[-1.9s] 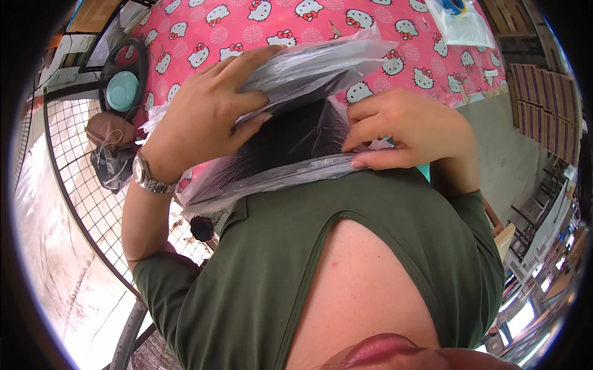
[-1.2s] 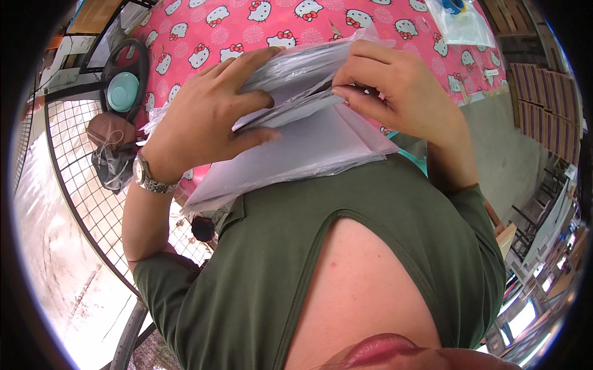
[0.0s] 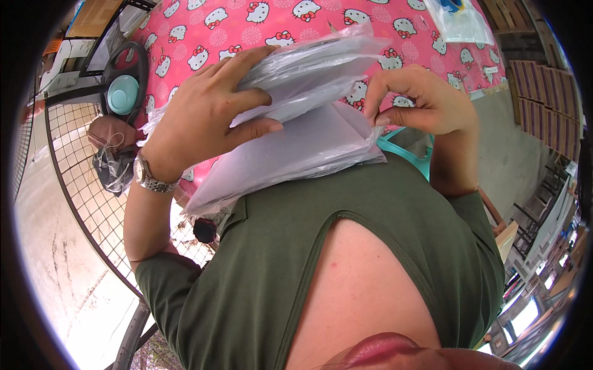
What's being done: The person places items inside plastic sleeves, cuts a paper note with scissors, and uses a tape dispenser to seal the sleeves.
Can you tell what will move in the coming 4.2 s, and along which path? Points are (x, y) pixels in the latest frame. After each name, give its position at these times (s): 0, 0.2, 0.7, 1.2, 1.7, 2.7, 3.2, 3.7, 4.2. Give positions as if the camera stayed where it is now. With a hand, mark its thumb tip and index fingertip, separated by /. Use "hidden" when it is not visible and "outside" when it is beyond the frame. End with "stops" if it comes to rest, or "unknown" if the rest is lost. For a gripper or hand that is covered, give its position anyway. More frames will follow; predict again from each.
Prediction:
left hand: (270, 123)/(259, 102) (267, 118)/(257, 100) (266, 119)/(258, 101) (262, 121)/(259, 102) (265, 119)/(258, 102) (268, 116)/(258, 100) (259, 125)/(259, 98) (253, 100)/(303, 76) (268, 122)/(275, 95)
right hand: (382, 122)/(376, 118) (386, 132)/(368, 124) (385, 154)/(383, 139) (382, 126)/(377, 110) (373, 134)/(359, 129) (365, 113)/(358, 95) (349, 83)/(346, 72) (378, 124)/(362, 118) (366, 102)/(369, 100)

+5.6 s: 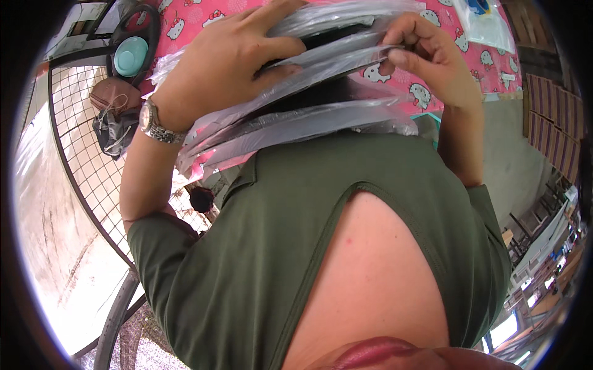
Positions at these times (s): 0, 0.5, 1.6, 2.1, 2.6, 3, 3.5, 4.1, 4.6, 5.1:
stack of plastic-sleeved black sheets: (296, 83) (298, 79) (290, 78) (297, 75) (301, 72) (296, 69) (299, 54) (306, 107) (294, 51) (305, 55)
right hand: (392, 59)/(386, 47) (382, 54)/(380, 51) (400, 51)/(405, 40) (396, 115)/(382, 95) (391, 50)/(390, 36) (391, 103)/(372, 92) (375, 52)/(384, 50) (351, 73)/(343, 40) (339, 39)/(336, 35) (335, 72)/(331, 63)

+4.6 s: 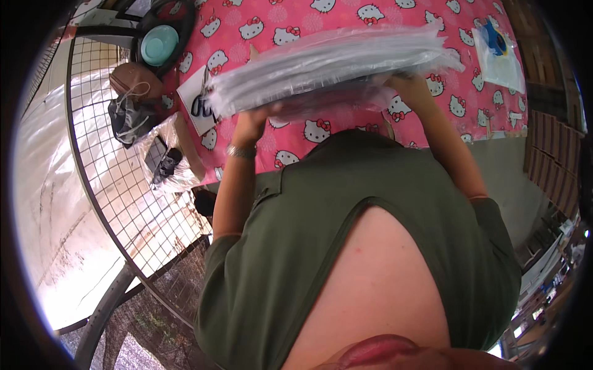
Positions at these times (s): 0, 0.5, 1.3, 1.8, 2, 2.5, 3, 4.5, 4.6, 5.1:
stack of plastic-sleeved black sheets: (329, 74) (334, 78) (338, 72) (342, 74) stops
white notebook paper sheet: (196, 100) (196, 100) (196, 100) (196, 100) (196, 100) (199, 96) (194, 99) (222, 84) (232, 77) (240, 67)
blue-handled scissors: (203, 97) (203, 97) (203, 97) (203, 97) (203, 97) (203, 97) (205, 94) (292, 99) (295, 94) (302, 89)
red pen: (213, 106) (213, 106) (213, 106) (213, 106) (213, 106) (213, 106) (225, 73) hidden hidden hidden
left hand: (268, 109)/(262, 82) (296, 105)/(295, 92) (305, 107)/(301, 100) (325, 137)/(307, 142) (303, 126)/(296, 136) (210, 104)/(198, 103) (203, 106)/(208, 109) (241, 103)/(239, 97) (254, 98)/(253, 92) (262, 89)/(261, 83)
right hand: (379, 73)/(375, 68) (365, 100)/(361, 91) (360, 103)/(359, 90) (370, 116)/(380, 118) (380, 119)/(394, 113) (244, 106)/(234, 100) (234, 97)/(236, 86) (294, 112)/(293, 96) (298, 107)/(295, 90) (302, 103)/(300, 86)

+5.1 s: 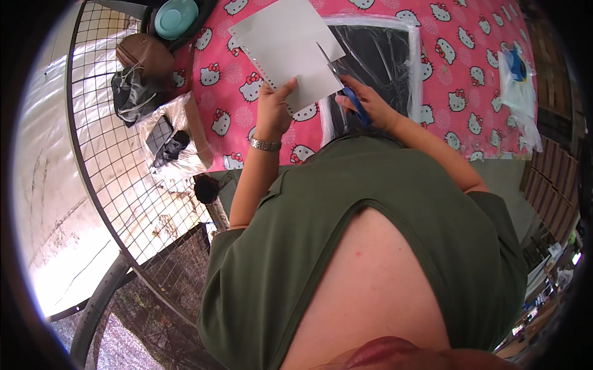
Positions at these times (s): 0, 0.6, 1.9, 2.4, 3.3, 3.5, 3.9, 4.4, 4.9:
white notebook paper sheet: (286, 52) (303, 47) (276, 54) (302, 65) (297, 67) (290, 72) (262, 79) (217, 94) (219, 90)
blue-handled scissors: (343, 87) (350, 93) (364, 104) (361, 101) (354, 104) (349, 105) (306, 93) (257, 99) (263, 99)
red pen: hidden hidden hidden (249, 54) (249, 54) (249, 54) (249, 54) (249, 54) (307, 28)
left hand: (295, 79)/(294, 72) (299, 79)/(298, 70) (276, 84)/(277, 76) (276, 87)/(283, 77) (271, 89)/(277, 79) (268, 95)/(274, 84) (241, 102)/(244, 94) (214, 123)/(201, 118) (323, 102)/(327, 96)
right hand: (336, 100)/(333, 81) (342, 100)/(339, 83) (361, 115)/(350, 99) (363, 114)/(351, 99) (357, 118)/(346, 100) (352, 119)/(340, 102) (316, 108)/(307, 87) (261, 99)/(259, 93) (306, 46)/(305, 33)

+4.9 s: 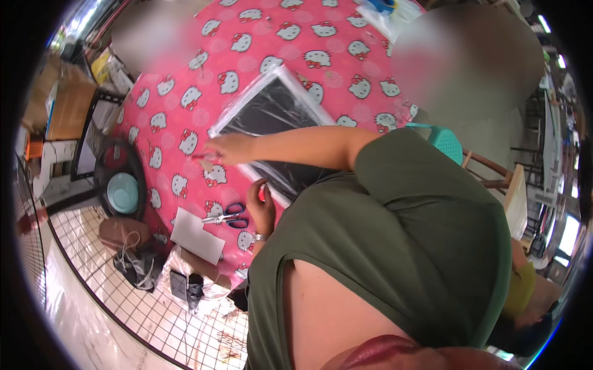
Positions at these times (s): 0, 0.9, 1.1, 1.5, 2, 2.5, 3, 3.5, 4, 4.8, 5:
red pen: (206, 155) hidden hidden hidden hidden hidden hidden (351, 79) (351, 79) (359, 93) (358, 92)
clear plastic bag: hidden (436, 47) (426, 49) (420, 22) (414, 26) (419, 35) (466, 39) (445, 18) (445, 18) (263, 120) (195, 210)
left hand: (266, 186)/(265, 180) (415, 54)/(415, 39) (413, 54)/(414, 47) (390, 33)/(390, 38) (404, 32)/(403, 26) (407, 38)/(406, 27) (407, 37)/(401, 26) (401, 35)/(391, 24) (389, 28)/(385, 24) (214, 176)/(208, 176) (186, 250)/(181, 248)
right hand: (222, 156)/(213, 146) (425, 56)/(422, 45) (432, 62)/(428, 53) (437, 14)/(439, 15) (416, 36)/(414, 39) (433, 39)/(430, 40) (498, 38)/(498, 39) (386, 14)/(382, 8) (396, 12)/(390, 7) (346, 85)/(345, 82) (336, 82)/(338, 73)

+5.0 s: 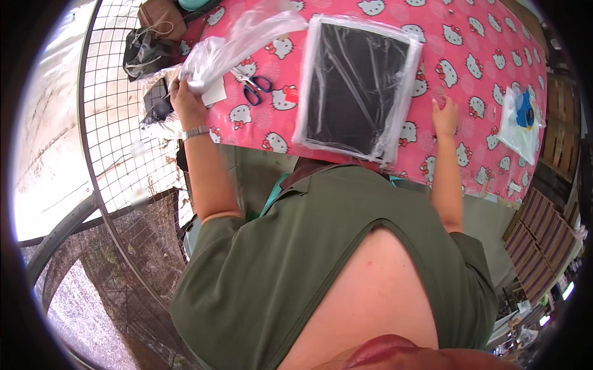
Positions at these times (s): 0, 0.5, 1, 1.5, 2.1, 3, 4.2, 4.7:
small cut paper note: (291, 94) (339, 80) (388, 71) hidden hidden (466, 104) stops
red pen: (440, 123) (441, 119) (441, 119) (441, 119) (441, 119) (447, 121) (487, 118) (486, 118)
clear plastic bag: (236, 44) (216, 37) (317, 69) (261, 102) (350, 98) (411, 87) (409, 123) (412, 124)
left hand: (191, 73)/(188, 69) (190, 62)/(179, 60) (297, 50)/(294, 41) (218, 114)/(212, 108) (394, 102)/(392, 98) (439, 77)/(441, 75) (458, 126)/(462, 109) (459, 126)/(461, 110)
right hand: (435, 98)/(443, 96) (290, 93)/(292, 88) (366, 68)/(370, 68) (278, 91)/(277, 87) (451, 88)/(454, 82) (436, 131)/(443, 132) (470, 105)/(470, 105) (468, 105)/(471, 105)

